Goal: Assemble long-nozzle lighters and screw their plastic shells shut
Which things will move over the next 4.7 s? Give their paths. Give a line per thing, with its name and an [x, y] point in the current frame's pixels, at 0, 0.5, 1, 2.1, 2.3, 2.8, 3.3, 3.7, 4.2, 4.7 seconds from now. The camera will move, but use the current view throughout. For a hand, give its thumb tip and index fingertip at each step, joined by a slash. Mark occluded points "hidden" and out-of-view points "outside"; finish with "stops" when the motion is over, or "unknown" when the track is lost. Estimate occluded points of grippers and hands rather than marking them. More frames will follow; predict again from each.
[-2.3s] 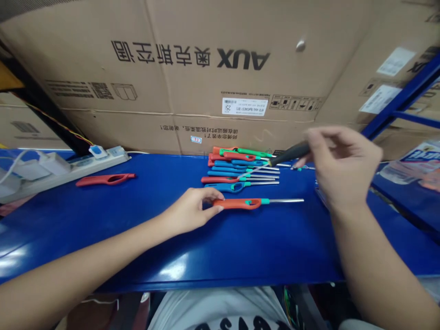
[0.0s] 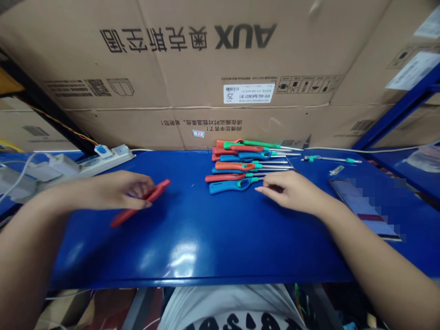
red lighter shell cover half: [141, 202] [233, 207] [231, 199] stops
red lighter shell base half: [142, 205] [233, 212] [230, 209] [233, 218] [228, 216] [223, 213] [228, 211] stops
metal nozzle tube with wires: [337, 159] [337, 159] [337, 159] [331, 160] [329, 153] [287, 154] [282, 175] [269, 184] [260, 204] [259, 213]
green plastic trigger: [310, 159] [310, 159] [310, 159] [310, 159] [310, 159] [274, 163] [265, 185] stops
left hand: [151, 202]/[152, 193] [227, 215]/[235, 198] [227, 216]/[229, 196] [222, 224]/[223, 219] [219, 221]/[221, 219] [225, 207]/[227, 186] [227, 218]/[231, 211] [230, 206]/[229, 184] [228, 205]/[231, 200] [225, 207]/[231, 203]
right hand: [259, 189]/[268, 195] [249, 215]/[248, 215] [252, 191]/[254, 193] [321, 157]/[328, 158] [323, 153]/[332, 157] [295, 159]/[293, 155] [288, 182]/[286, 179] [271, 188]/[271, 186] [259, 208]/[252, 207] [260, 213]/[257, 217]

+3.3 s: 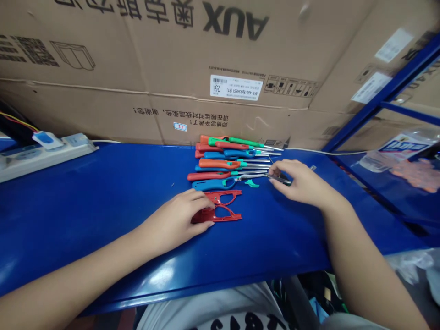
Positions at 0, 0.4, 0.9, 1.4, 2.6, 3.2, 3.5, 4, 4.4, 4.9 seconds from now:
red lighter shell base half: [214, 214] [215, 215] [216, 214] [217, 215] [217, 224] [217, 221] stops
metal nozzle tube with wires: [267, 175] [256, 184] [246, 205] [245, 213] [252, 224] [242, 218] [246, 214] stops
left hand: [212, 221]/[216, 213] [216, 208]/[215, 184] [214, 207]/[217, 202] [210, 209]/[216, 205] [210, 218]/[215, 220] [210, 219]/[213, 222] [210, 218]/[214, 222] [207, 217]/[213, 222] [209, 218]/[212, 222] [207, 219]/[207, 219]
right hand: [272, 181]/[271, 179] [258, 188]/[258, 186] [246, 209]/[238, 208] [246, 214]/[243, 218] [253, 227]/[245, 229] [250, 219]/[245, 222] [240, 221]/[233, 215] [231, 220]/[232, 218] stops

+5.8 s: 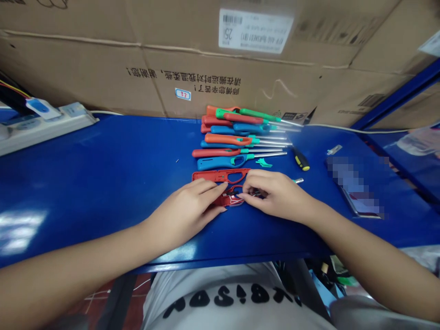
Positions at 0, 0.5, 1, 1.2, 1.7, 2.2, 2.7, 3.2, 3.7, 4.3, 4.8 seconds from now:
metal nozzle tube with wires: [263, 191] [263, 191] [264, 190] [264, 193] [265, 197] [269, 190] [268, 192] [267, 195] [293, 189] stops
green plastic trigger: [263, 163] [263, 163] [263, 163] [263, 163] [263, 163] [262, 163] [237, 190] [234, 193] [232, 196] stops
left hand: [222, 207]/[229, 188] [225, 207]/[230, 191] [226, 206]/[228, 200] [224, 208]/[227, 200] [218, 207]/[235, 202] [215, 206]/[230, 200] [220, 204]/[231, 197] [219, 204]/[230, 194] [219, 207]/[228, 198] [222, 207]/[230, 203] [220, 210]/[224, 204]
right hand: [242, 195]/[247, 197] [241, 193]/[241, 197] [247, 196]/[242, 197] [252, 201]/[248, 201] [250, 202]/[246, 203] [267, 167]/[271, 168] [250, 191]/[248, 195] [244, 194]/[243, 198] [243, 199]/[245, 202] [247, 201]/[245, 204] [251, 203]/[243, 205]

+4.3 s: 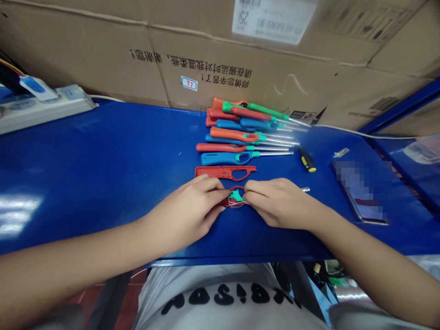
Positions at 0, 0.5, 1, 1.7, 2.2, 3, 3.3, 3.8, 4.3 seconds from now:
red lighter shell base half: [228, 200] [230, 200] [226, 198] [230, 195] [231, 192] [224, 192] stops
metal nozzle tube with wires: [302, 190] [301, 188] [304, 187] [314, 192] stops
small piezo igniter: [341, 153] [341, 153] [341, 153] [341, 153] [316, 157] [263, 166] [239, 191] [226, 172] [231, 184]
left hand: [225, 204]/[234, 201] [223, 207]/[227, 202] [219, 210]/[241, 192] [216, 208]/[239, 198] [226, 201]/[238, 193] [230, 196]/[238, 165] [233, 196]/[241, 193] [222, 171]/[215, 188] [229, 181]/[223, 195]
right hand: [251, 200]/[249, 203] [255, 202]/[246, 204] [250, 207]/[244, 207] [288, 152]/[282, 148] [330, 149]/[342, 154] [267, 175]/[265, 169] [239, 201]/[244, 187] [242, 199]/[241, 201] [245, 192]/[238, 191]

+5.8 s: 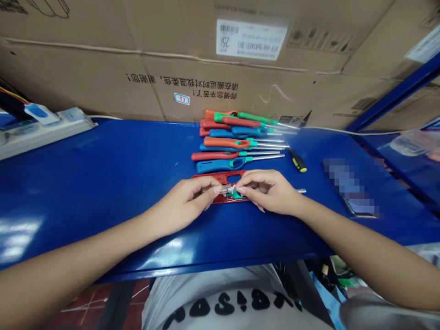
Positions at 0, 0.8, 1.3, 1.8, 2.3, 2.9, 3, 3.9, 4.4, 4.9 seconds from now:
metal nozzle tube with wires: [297, 192] [297, 192] [297, 192] [297, 192] [297, 192] [297, 192] [297, 192] [297, 192] [268, 193] [267, 195]
small piezo igniter: [227, 190] [227, 190] [227, 189] [229, 189] [229, 188] [229, 187] [230, 188] [221, 196] stops
left hand: [224, 188]/[220, 201] [225, 189]/[221, 202] [226, 188]/[221, 201] [227, 188]/[216, 208] [227, 187]/[217, 208] [227, 187]/[217, 209] [227, 187]/[218, 210] [217, 198]/[217, 200] [217, 200]/[224, 200] [219, 200]/[224, 200]
right hand: [238, 192]/[236, 191] [238, 189]/[237, 193] [235, 187]/[237, 191] [236, 187]/[239, 190] [237, 180]/[241, 189] [236, 182]/[240, 188] [236, 184]/[240, 188] [239, 179]/[239, 184] [240, 198]/[226, 195] [241, 201]/[225, 197]

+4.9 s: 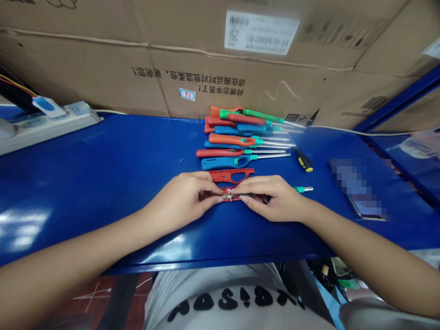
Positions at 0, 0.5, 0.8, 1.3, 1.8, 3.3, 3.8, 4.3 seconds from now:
metal nozzle tube with wires: [275, 193] [267, 194] [266, 194] [266, 192] [268, 192] [267, 191] [270, 193] [270, 193]
left hand: [224, 198]/[229, 197] [222, 197]/[231, 196] [221, 197]/[231, 196] [231, 210]/[244, 199] [231, 208]/[245, 196] [224, 200]/[242, 197] [223, 188]/[233, 181] [218, 184]/[227, 172]
right hand: [246, 199]/[230, 194] [252, 197]/[249, 195] [252, 197]/[252, 198] [252, 195]/[248, 196] [254, 196]/[247, 196] [257, 192]/[253, 194] [254, 179]/[251, 179] [257, 174]/[249, 166]

